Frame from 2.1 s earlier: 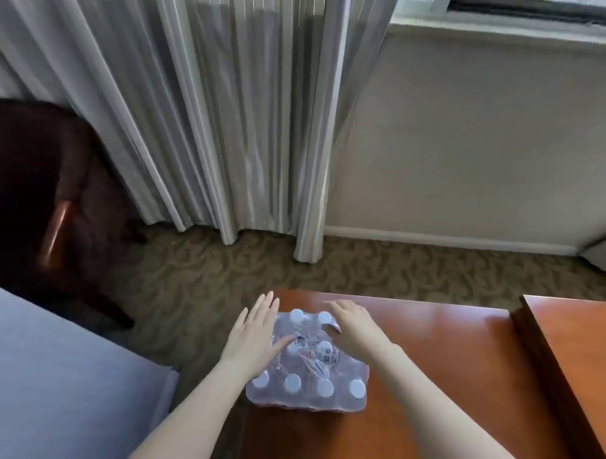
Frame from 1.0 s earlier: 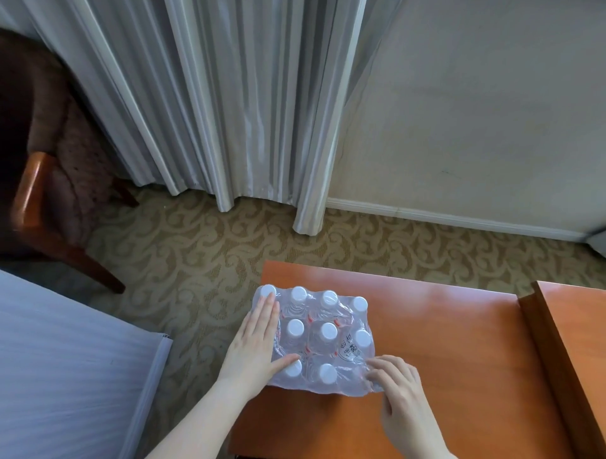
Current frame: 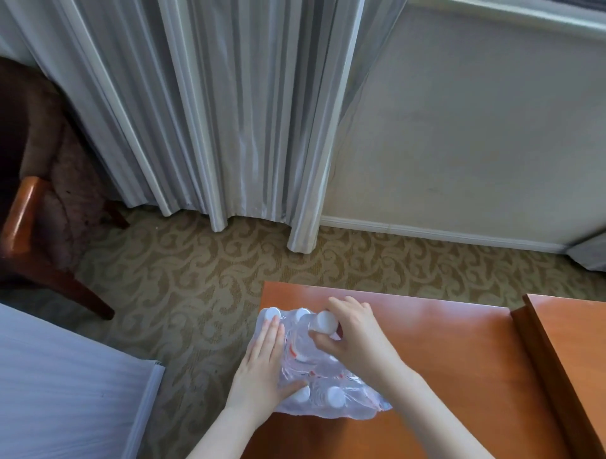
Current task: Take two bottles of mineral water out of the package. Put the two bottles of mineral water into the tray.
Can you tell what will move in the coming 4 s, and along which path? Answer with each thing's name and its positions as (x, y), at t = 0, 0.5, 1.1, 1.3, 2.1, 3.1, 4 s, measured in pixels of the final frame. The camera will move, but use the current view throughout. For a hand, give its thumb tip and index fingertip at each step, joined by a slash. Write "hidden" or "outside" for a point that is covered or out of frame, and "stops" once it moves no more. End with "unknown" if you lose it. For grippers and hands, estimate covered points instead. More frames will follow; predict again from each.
clear water bottle with white cap: (311, 340) (330, 325) (297, 326) (297, 324) (301, 319) (490, 357) hidden
clear water bottle with white cap: (336, 359) (336, 359) (336, 359) (326, 357) (348, 343) outside hidden
left hand: (310, 378)/(279, 319) (357, 338)/(358, 301) (320, 305)/(314, 294) (319, 299)/(312, 288) (322, 295)/(318, 288) (560, 298)/(512, 300) unknown
right hand: (310, 331)/(324, 333) (319, 314)/(340, 310) (340, 327)/(348, 327) (331, 361)/(334, 344) (348, 332)/(362, 330) outside unknown

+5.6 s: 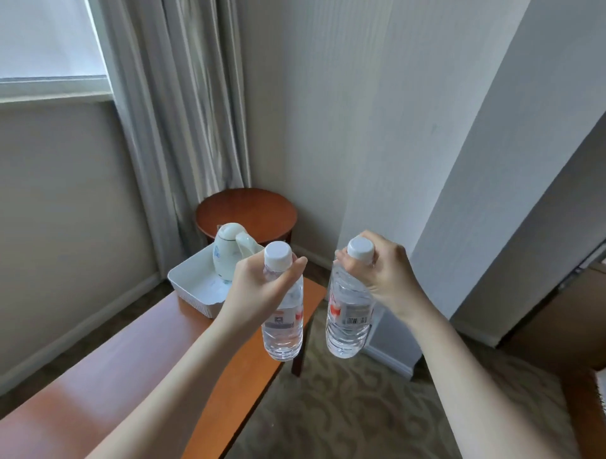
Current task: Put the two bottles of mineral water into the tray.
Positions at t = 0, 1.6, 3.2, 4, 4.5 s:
clear water bottle with white cap: (282, 306) hidden hidden (193, 246) (185, 252)
clear water bottle with white cap: (350, 302) hidden hidden (205, 236) (197, 243)

